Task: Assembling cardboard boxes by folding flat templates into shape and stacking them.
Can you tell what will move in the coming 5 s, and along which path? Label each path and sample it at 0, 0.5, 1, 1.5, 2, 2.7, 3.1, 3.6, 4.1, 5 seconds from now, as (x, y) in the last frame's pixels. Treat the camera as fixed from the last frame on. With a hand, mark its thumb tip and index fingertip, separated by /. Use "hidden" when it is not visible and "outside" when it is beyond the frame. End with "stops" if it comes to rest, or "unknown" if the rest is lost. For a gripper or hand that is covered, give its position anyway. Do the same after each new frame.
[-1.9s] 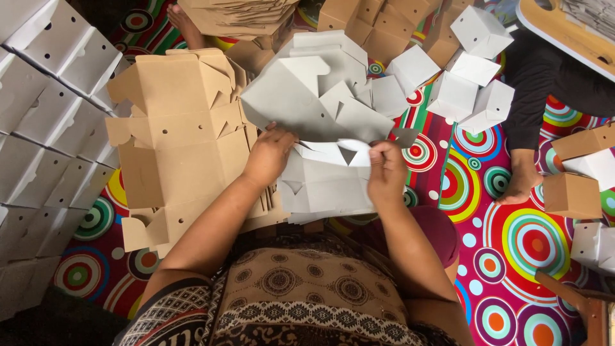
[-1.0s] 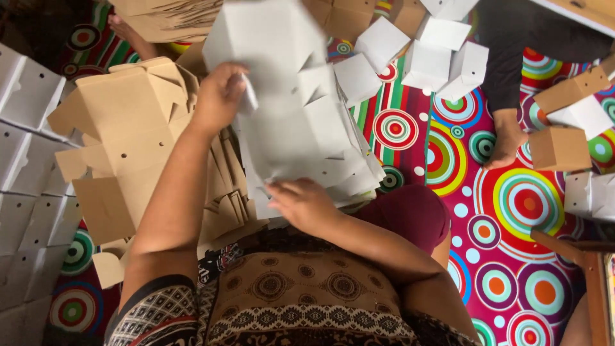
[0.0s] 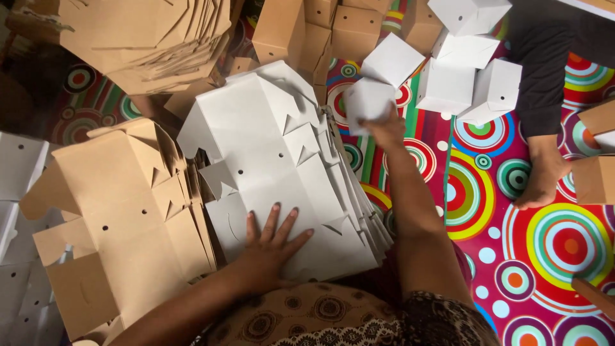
white cardboard box: (369, 106) (304, 212) (307, 216) (282, 202) (292, 191) (285, 188) (278, 199) (277, 200) (260, 204) (280, 177)
left hand: (304, 286)/(311, 230) (310, 257)/(257, 175) (304, 263)/(269, 198) (259, 224)/(266, 205) (244, 222)/(264, 201) (231, 223)/(260, 204) (249, 240)/(260, 214) (254, 245)/(264, 213) (310, 250)/(219, 226) (263, 208)/(264, 214)
right hand: (357, 122)/(392, 102) (329, 267)/(325, 195) (343, 225)/(347, 207) (330, 241)/(333, 238) (340, 222)/(345, 210) (332, 229)/(338, 232) (310, 244)/(315, 246) (298, 243)/(311, 214) (293, 274)/(300, 232) (327, 215)/(332, 206)

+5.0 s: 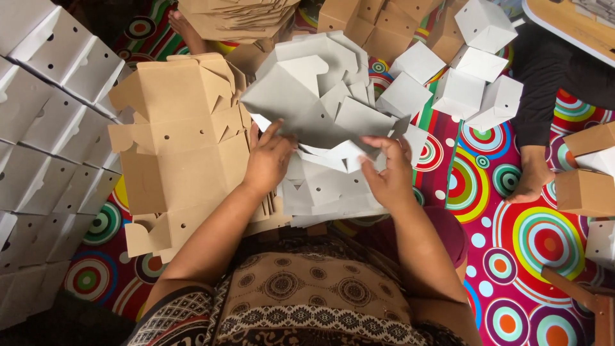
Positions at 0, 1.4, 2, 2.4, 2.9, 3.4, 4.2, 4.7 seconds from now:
white cardboard box: (317, 115) (360, 132) (389, 123) (369, 107) (365, 103) (316, 56) stops
white cardboard box: (414, 142) (414, 142) (414, 142) (414, 142) (407, 132) (412, 132) (333, 127) (311, 118)
left hand: (293, 144)/(294, 149) (320, 179)/(312, 174) (300, 101)/(298, 97) (271, 104)/(278, 90) (305, 166)/(305, 129) (294, 169)/(306, 137) (285, 152)/(300, 133) (259, 133)/(286, 132)
right hand: (359, 156)/(368, 145) (341, 203)/(348, 203) (352, 207)/(349, 206) (301, 229)/(297, 211) (392, 155)/(397, 134) (406, 153)/(408, 149) (434, 135)/(450, 115) (357, 170)/(356, 171)

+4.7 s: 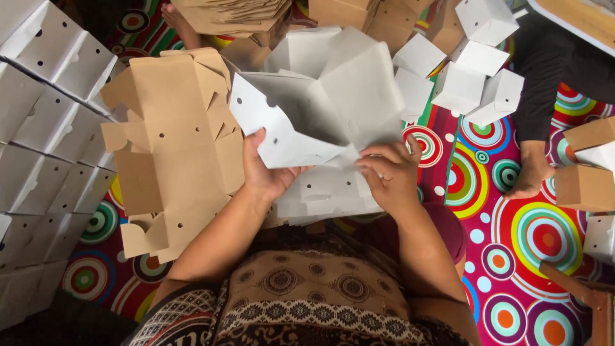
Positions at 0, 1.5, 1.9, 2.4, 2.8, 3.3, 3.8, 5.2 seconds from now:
white cardboard box: (312, 113) (303, 107) (306, 112) (310, 112) (353, 95) (323, 107) (312, 69) (312, 69)
brown cardboard box: (338, 12) (338, 12) (338, 12) (338, 12) (338, 12) (338, 12) outside (327, 124)
left hand: (261, 129)/(288, 128) (302, 148)/(306, 145) (304, 148)/(302, 150) (291, 131)/(290, 137) (284, 71)/(280, 67) (322, 138)/(318, 105) (325, 176)/(330, 135) (307, 178)/(283, 91)
right hand: (358, 165)/(357, 166) (332, 154)/(332, 156) (338, 156)/(341, 160) (352, 163)/(356, 157) (330, 180)/(329, 164) (339, 132)/(334, 120) outside (353, 165)/(353, 169)

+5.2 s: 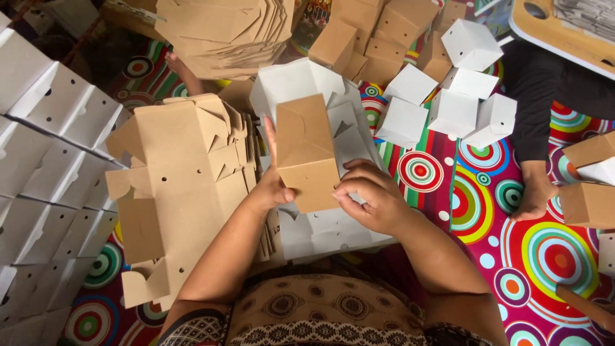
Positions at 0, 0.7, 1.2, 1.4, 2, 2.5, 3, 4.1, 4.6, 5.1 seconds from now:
brown cardboard box: (307, 152) (321, 179) (311, 152) (306, 156) (314, 156) (271, 148) (274, 126) (207, 145) (184, 177) (177, 178)
brown cardboard box: (332, 45) (332, 45) (332, 45) (332, 45) (332, 45) (332, 45) (332, 45) (332, 45) (332, 45) (330, 16)
left hand: (293, 204)/(266, 122) (282, 210)/(269, 145) (245, 177)/(274, 163) (239, 178)/(268, 164) (259, 190)/(279, 173) (316, 203)/(225, 175) (280, 186)/(277, 158) (119, 123)/(109, 120) (144, 148)/(133, 128) (241, 217)/(229, 175)
right hand: (336, 188)/(337, 192) (387, 163)/(406, 135) (339, 196)/(342, 183) (319, 202)/(328, 205) (308, 216)/(315, 188) (287, 225)/(296, 172) (298, 168)/(289, 168) (190, 248)/(184, 244) (239, 159)/(228, 149) (307, 25)/(342, 8)

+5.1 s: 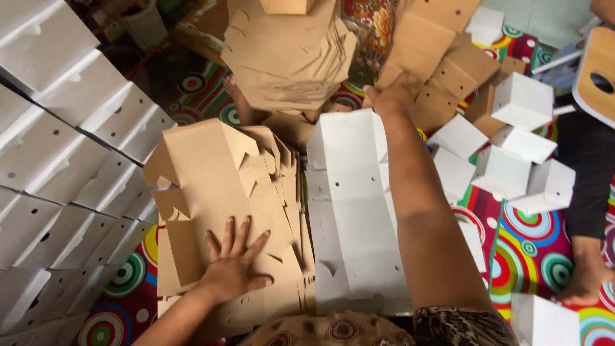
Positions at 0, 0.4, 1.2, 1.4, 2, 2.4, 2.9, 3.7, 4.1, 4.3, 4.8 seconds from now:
brown cardboard box: (394, 82) (430, 71) (326, 250) (333, 258) (352, 287) (354, 309) (356, 246) (359, 255) (350, 241) (360, 227) (361, 228)
left hand: (273, 281)/(267, 230) (271, 267)/(266, 228) (330, 277)/(279, 206) (339, 289)/(292, 230) (348, 325)/(344, 271) (351, 345)/(322, 320) (338, 338)/(333, 259) (304, 269)/(338, 259) (296, 270)/(327, 256) (291, 274)/(344, 270) (293, 275)/(351, 274)
right hand: (368, 86)/(407, 74) (411, 88)/(442, 73) (367, 254)/(371, 214) (347, 310)/(372, 239) (396, 267)/(381, 251) (401, 276)/(381, 269) (386, 265)/(383, 250) (433, 245)/(466, 223) (449, 224)/(473, 223) (390, 256)/(390, 252) (382, 262)/(387, 265)

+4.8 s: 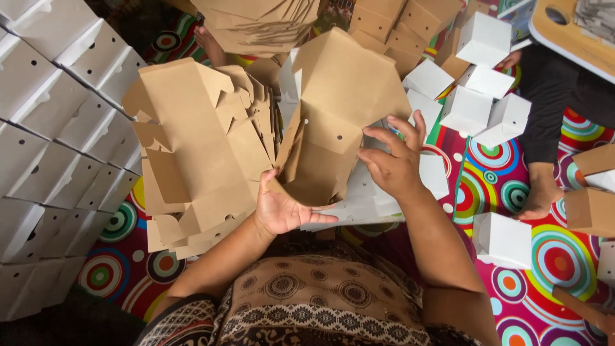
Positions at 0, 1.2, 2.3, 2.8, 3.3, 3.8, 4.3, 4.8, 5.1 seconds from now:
brown cardboard box: (334, 125) (208, 123) (204, 144) (193, 136) (187, 150) stops
white cardboard box: (433, 176) (433, 176) (433, 176) (428, 164) (459, 142) (339, 176) (296, 159) (314, 164) (301, 168)
left hand: (273, 166)/(327, 169) (278, 180)/(278, 150) (146, 104)/(121, 82) (247, 211)/(240, 164) (257, 191)/(239, 135) (325, 235)/(305, 142) (284, 192)/(301, 160) (282, 185)/(316, 165) (277, 197)/(305, 172)
right hand: (353, 151)/(358, 154) (315, 160)/(324, 167) (246, 257)/(231, 232) (437, 152)/(459, 145) (458, 144)/(490, 154) (374, 169)/(343, 187) (387, 182)/(394, 137) (372, 162)/(365, 153) (363, 172)/(354, 162)

